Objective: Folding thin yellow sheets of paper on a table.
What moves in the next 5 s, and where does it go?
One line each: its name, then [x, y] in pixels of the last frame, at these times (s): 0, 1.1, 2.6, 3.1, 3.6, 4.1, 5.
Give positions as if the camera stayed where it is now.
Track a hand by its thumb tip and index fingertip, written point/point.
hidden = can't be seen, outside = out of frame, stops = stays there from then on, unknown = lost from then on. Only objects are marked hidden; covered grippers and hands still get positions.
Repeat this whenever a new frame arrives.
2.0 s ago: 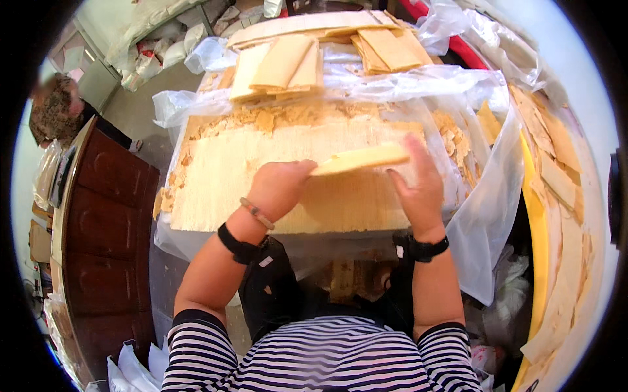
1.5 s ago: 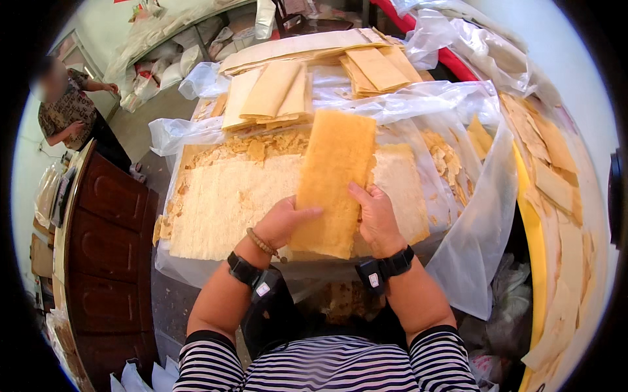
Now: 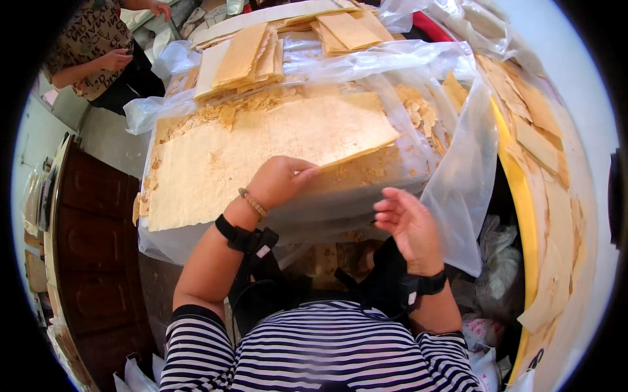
thin yellow paper sheet: [270, 147] [237, 160] [248, 153] [243, 162] [254, 160] [257, 182] [285, 184]
left hand: [314, 171]/[312, 169] [312, 204]/[319, 185] [272, 185]/[267, 165] [283, 198]/[279, 174] [228, 145]/[229, 156] [264, 225]/[266, 213] [252, 200]/[262, 183]
right hand: [410, 186]/[390, 183] [338, 182]/[325, 173] [290, 199]/[286, 187] [299, 204]/[295, 194] [287, 190]/[283, 177] [323, 210]/[302, 199] [351, 202]/[338, 191]

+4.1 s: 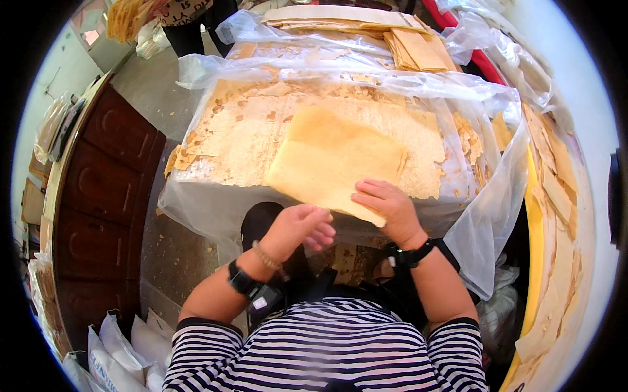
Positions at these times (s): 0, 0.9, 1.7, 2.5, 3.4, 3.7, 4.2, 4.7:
thin yellow paper sheet: [337, 163] [359, 173] [360, 166] [353, 164] [360, 104] [366, 40] [377, 57] [372, 53]
thin yellow paper sheet with ragged edges: [275, 135] [275, 135] [275, 135] [275, 135] [275, 135] [275, 135] [275, 135] [375, 131]
left hand: [318, 208]/[319, 197] [312, 181]/[321, 168] [310, 164]/[297, 177] [367, 200]/[365, 160] [317, 107]/[315, 104] [357, 45]/[357, 50] [371, 77]/[359, 63] [387, 175]/[388, 160]
right hand: [373, 207]/[358, 191] [399, 205]/[391, 193] [405, 171]/[404, 173] [391, 156]/[404, 141] [419, 154]/[424, 137] [420, 152]/[423, 140] [441, 152]/[440, 144] [457, 190]/[446, 182]

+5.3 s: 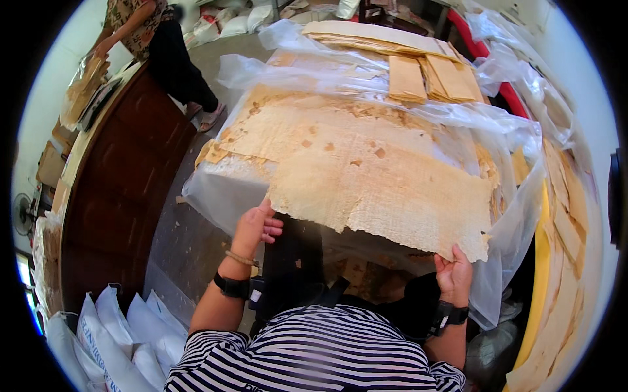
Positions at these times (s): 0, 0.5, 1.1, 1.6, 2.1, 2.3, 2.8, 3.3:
thin yellow paper sheet with ragged edges: [378, 191] [346, 161] [371, 147] [378, 157] [373, 161] [378, 164] [375, 172] [371, 173]
left hand: [273, 198]/[279, 212] [278, 169]/[283, 178] [371, 187]/[379, 168] [380, 199]/[387, 180] [382, 205]/[387, 186] [375, 175]/[369, 150] [365, 170]/[359, 142] [309, 179]/[327, 163]
right hand: [457, 239]/[451, 233] [424, 203]/[431, 181] [374, 197]/[378, 174] [377, 212]/[383, 185] [399, 176]/[396, 165] [394, 183]/[394, 169] [400, 180]/[403, 166] [397, 217]/[400, 186]

